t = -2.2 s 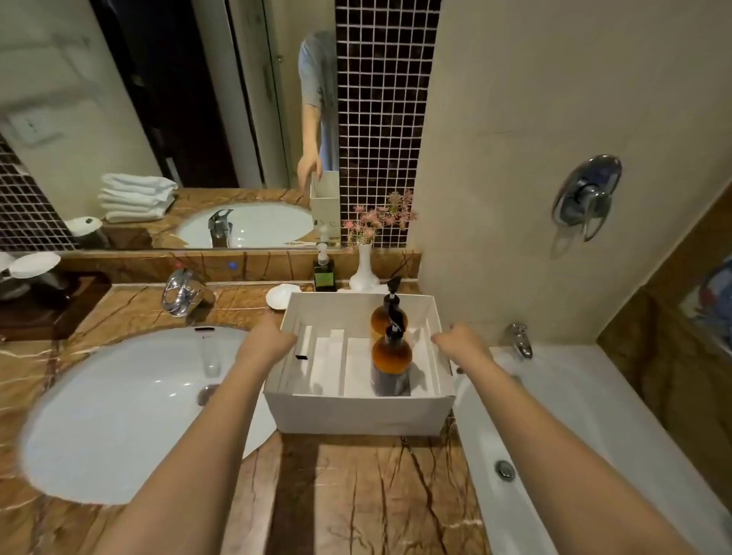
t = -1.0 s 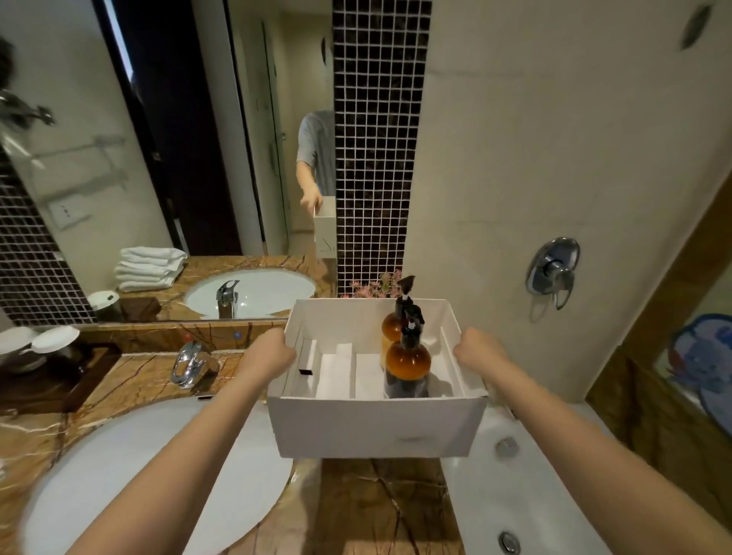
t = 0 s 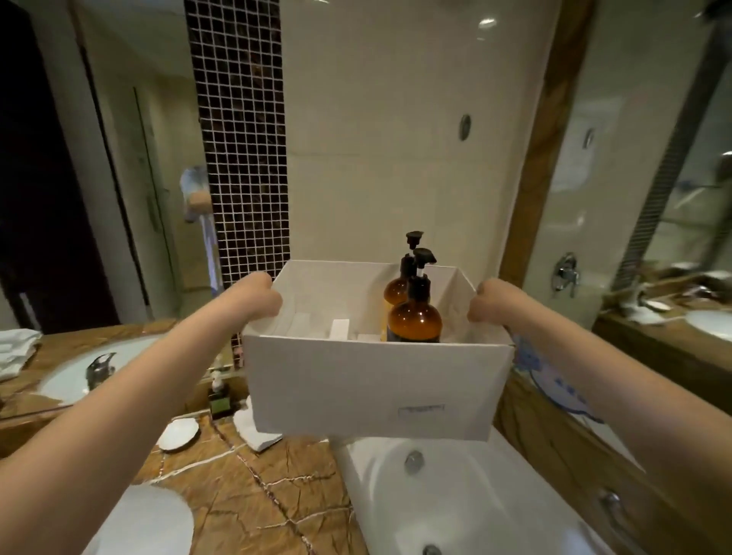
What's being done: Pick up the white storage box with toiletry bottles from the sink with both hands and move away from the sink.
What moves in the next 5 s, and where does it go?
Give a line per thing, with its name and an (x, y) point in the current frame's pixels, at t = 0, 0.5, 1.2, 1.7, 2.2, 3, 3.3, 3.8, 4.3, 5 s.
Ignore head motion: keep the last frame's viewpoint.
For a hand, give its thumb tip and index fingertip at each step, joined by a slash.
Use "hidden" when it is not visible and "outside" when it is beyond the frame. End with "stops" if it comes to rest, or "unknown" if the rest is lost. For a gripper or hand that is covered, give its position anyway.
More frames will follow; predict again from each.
white storage box: (375, 349) (525, 368) hidden hidden hidden hidden hidden hidden hidden hidden
amber pump bottle with yellow label: (399, 295) (576, 311) hidden hidden hidden hidden hidden hidden hidden hidden
amber pump bottle with black label: (414, 320) (592, 349) hidden hidden hidden hidden hidden hidden hidden hidden
left hand: (271, 305)/(274, 301) (421, 291)/(425, 286) outside unknown
right hand: (467, 310)/(468, 310) (696, 361)/(702, 363) unknown

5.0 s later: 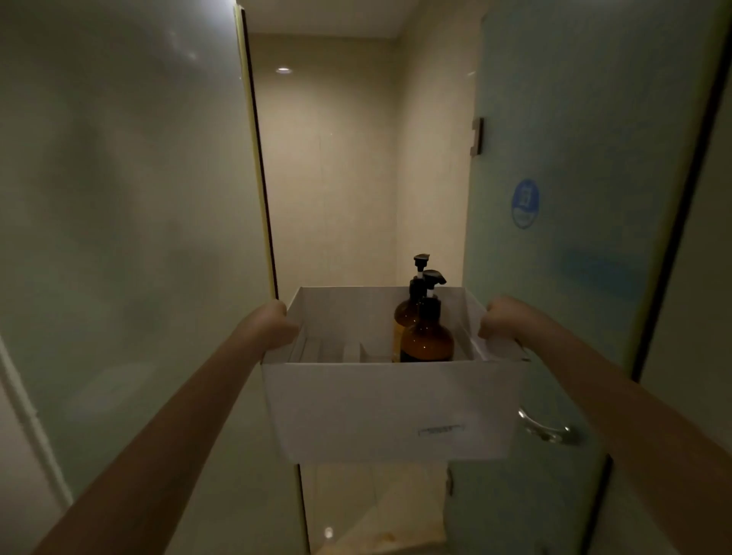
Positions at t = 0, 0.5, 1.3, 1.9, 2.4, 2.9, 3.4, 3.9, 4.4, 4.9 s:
white storage box: (392, 374) (385, 308) (379, 266) (364, 250) (336, 246) (302, 236) (277, 237) (269, 248) (261, 267) (255, 302)
amber pump bottle with yellow label: (408, 317) (399, 273) (389, 244) (370, 233) (338, 230) (299, 224) (264, 226) (253, 237) (246, 259) (242, 295)
amber pump bottle with black label: (427, 341) (412, 289) (397, 255) (377, 242) (345, 238) (308, 229) (277, 228) (268, 238) (263, 260) (260, 296)
left hand: (286, 333)/(285, 334) (318, 280)/(319, 282) (332, 250)/(333, 248) (324, 239)/(326, 237) (300, 238)/(302, 236) (269, 229)/(270, 230) (253, 234)/(253, 233) (254, 245)/(256, 244) (246, 269)/(244, 271) (243, 310)/(238, 313)
right hand: (483, 334)/(487, 331) (448, 281)/(453, 280) (420, 252)/(425, 253) (397, 235)/(399, 236) (362, 232)/(363, 232) (322, 223)/(322, 224) (284, 224)/(281, 225) (265, 236)/(262, 237) (259, 255)/(258, 257) (256, 289)/(257, 292)

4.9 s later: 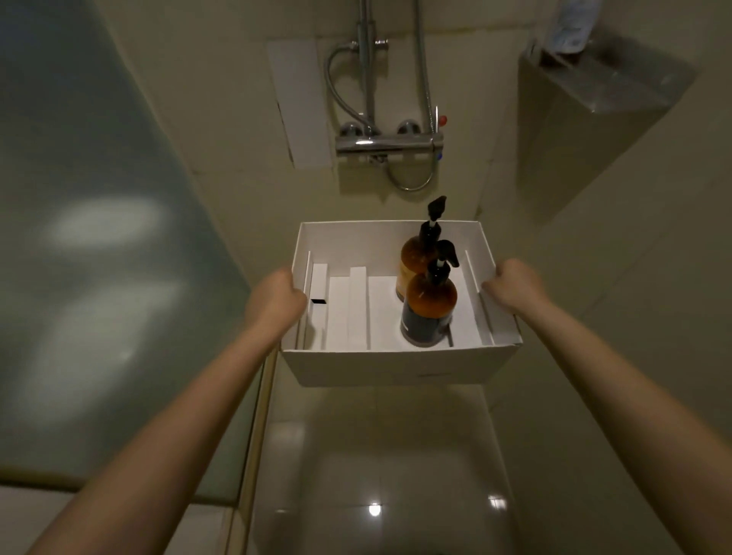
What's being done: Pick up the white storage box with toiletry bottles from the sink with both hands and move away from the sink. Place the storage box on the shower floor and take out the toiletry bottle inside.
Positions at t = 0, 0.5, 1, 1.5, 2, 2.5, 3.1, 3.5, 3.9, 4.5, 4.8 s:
white storage box: (397, 304) (392, 352) (391, 385) (388, 408) (384, 423) stops
amber pump bottle with yellow label: (415, 259) (406, 325) (402, 366) (399, 389) (394, 406) (394, 408) (396, 405) (384, 410) (382, 415) (376, 413) (364, 401)
amber pump bottle with black label: (429, 306) (414, 357) (407, 391) (402, 411) (397, 427) (397, 428) (397, 428) (397, 428) (398, 429) (400, 415) (402, 397)
left hand: (287, 291)/(295, 282) (322, 351)/(322, 345) (340, 386)/(341, 382) (344, 408)/(343, 406) (344, 424)/(344, 421) (344, 428)/(341, 414) (405, 412)/(394, 398) (392, 417)/(381, 401) (388, 425)/(380, 404) (379, 423)/(374, 402) (367, 409)/(360, 389)
right hand: (490, 281)/(491, 288) (451, 339)/(452, 342) (435, 375)/(435, 379) (428, 400)/(428, 403) (420, 418)/(420, 422) (416, 423)/(419, 410) (387, 436)/(399, 416) (389, 432)/(396, 421) (389, 441)/(397, 419) (393, 427)/(399, 404) (398, 408)/(403, 387)

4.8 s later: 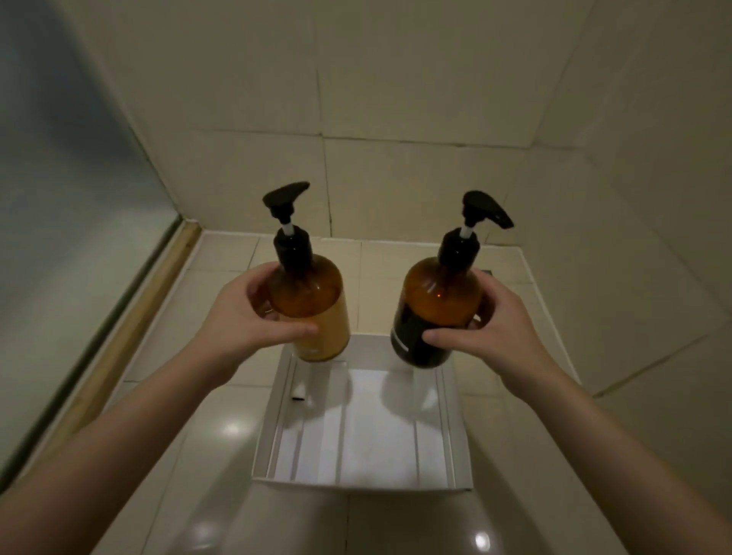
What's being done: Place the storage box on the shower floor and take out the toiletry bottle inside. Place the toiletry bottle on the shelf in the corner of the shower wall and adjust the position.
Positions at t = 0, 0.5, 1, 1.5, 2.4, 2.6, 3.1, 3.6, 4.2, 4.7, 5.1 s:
amber pump bottle with yellow label: (310, 301) (285, 230) hidden hidden hidden hidden hidden hidden hidden hidden hidden
amber pump bottle with black label: (436, 307) (452, 262) hidden hidden hidden hidden hidden hidden hidden hidden hidden
left hand: (318, 331)/(305, 270) (298, 264)/(277, 192) unknown
right hand: (421, 335)/(441, 273) (438, 293)/(453, 225) unknown

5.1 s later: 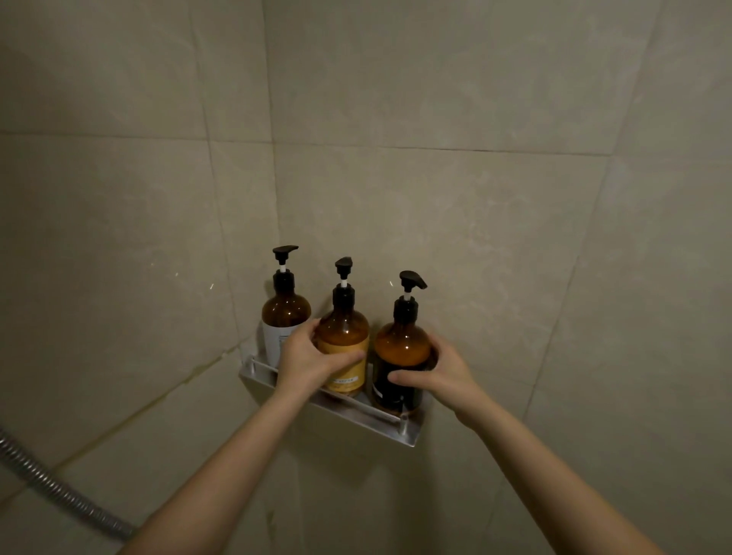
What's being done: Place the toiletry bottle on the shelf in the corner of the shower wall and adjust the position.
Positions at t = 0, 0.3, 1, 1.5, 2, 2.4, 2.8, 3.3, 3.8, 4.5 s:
amber pump bottle with yellow label: (342, 346) (335, 348) (314, 354) (309, 357) (312, 357) (309, 355) (307, 354) (295, 351) stops
left hand: (363, 355)/(336, 322) (360, 355)/(335, 318) (350, 332)/(332, 298) (348, 331)/(337, 301) (345, 328)/(330, 299) (341, 327)/(329, 299) (341, 329)/(331, 301) (280, 312)/(270, 266) (305, 318)/(290, 294) (292, 314)/(291, 303)
right hand: (385, 376)/(400, 332) (385, 374)/(398, 332) (371, 344)/(412, 327) (399, 353)/(415, 320) (395, 352)/(419, 316) (394, 343)/(419, 319) stops

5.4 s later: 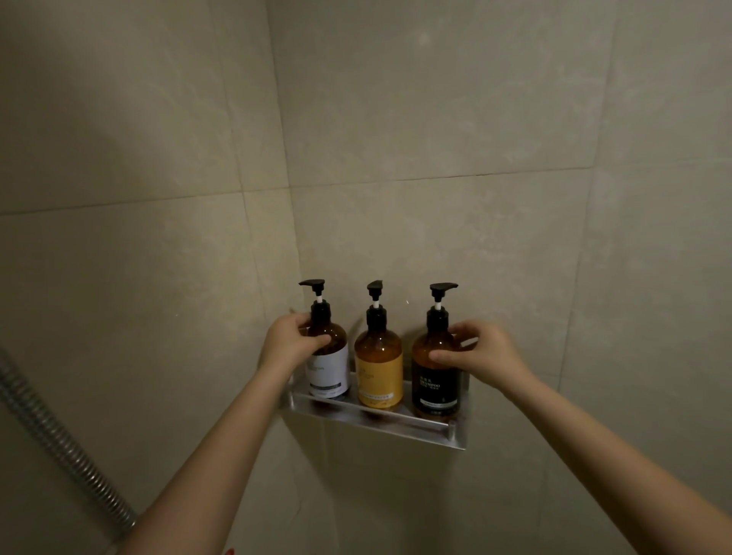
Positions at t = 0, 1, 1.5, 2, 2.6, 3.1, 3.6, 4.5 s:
left hand: (328, 338)/(318, 315) (442, 351)/(424, 320) (440, 355)/(424, 327) (439, 356)/(423, 329) (436, 358)/(423, 329) (373, 343)/(348, 323) (377, 347)/(360, 328) (379, 349)/(363, 328)
right hand: (427, 353)/(447, 327) (430, 284)/(420, 275) (418, 285)/(443, 289) (428, 286)/(437, 289) (425, 284)/(436, 288) (354, 273)/(384, 278) (374, 287)/(360, 281) (371, 281)/(368, 282)

